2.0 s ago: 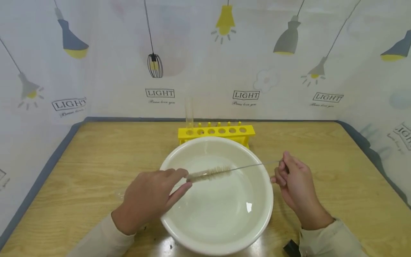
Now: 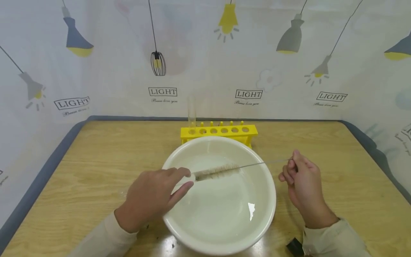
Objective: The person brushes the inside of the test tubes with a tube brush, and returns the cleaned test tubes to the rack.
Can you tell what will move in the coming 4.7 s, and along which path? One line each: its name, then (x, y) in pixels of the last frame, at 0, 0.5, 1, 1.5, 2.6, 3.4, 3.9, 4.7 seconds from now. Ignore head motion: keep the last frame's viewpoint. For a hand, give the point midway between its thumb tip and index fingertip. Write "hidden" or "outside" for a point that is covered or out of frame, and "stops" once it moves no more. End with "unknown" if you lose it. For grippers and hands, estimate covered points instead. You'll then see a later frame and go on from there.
right hand: (288, 156) (292, 158) (295, 156) (298, 156) (292, 158) (287, 160) stops

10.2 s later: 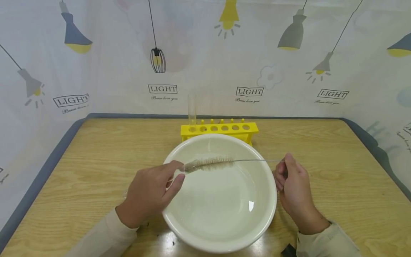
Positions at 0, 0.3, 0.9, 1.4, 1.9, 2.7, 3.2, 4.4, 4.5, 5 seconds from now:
wire-handled tube brush: (233, 161) (233, 161) (234, 161) (234, 161) (234, 162) (233, 163) (231, 165) (215, 169) stops
right hand: (281, 160) (283, 159) (284, 159) (286, 158) (288, 157) (288, 158) (286, 159) (274, 170) (272, 171) (270, 173)

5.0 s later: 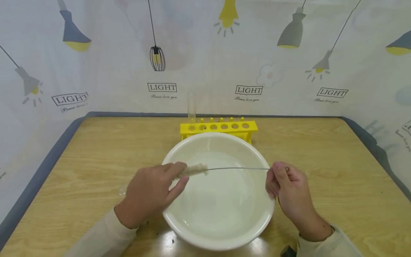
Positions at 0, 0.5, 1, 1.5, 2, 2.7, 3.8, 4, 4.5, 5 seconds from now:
wire-handled tube brush: (212, 168) (213, 171) (217, 171) (218, 170) (219, 170) (222, 169) (230, 167) stops
right hand: (269, 171) (272, 168) (274, 165) (276, 164) (276, 163) (280, 160) (286, 159) stops

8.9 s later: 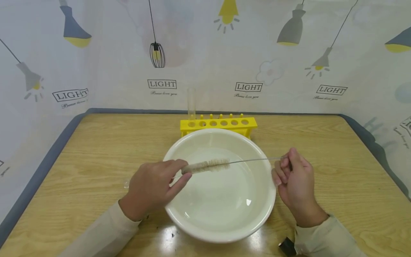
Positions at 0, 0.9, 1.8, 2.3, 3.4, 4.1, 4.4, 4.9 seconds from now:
wire-handled tube brush: (229, 163) (233, 162) (235, 161) (236, 161) (241, 161) stops
right hand: (286, 154) (287, 154) (288, 152) (290, 153) (296, 152) (299, 152) (297, 153) (289, 156)

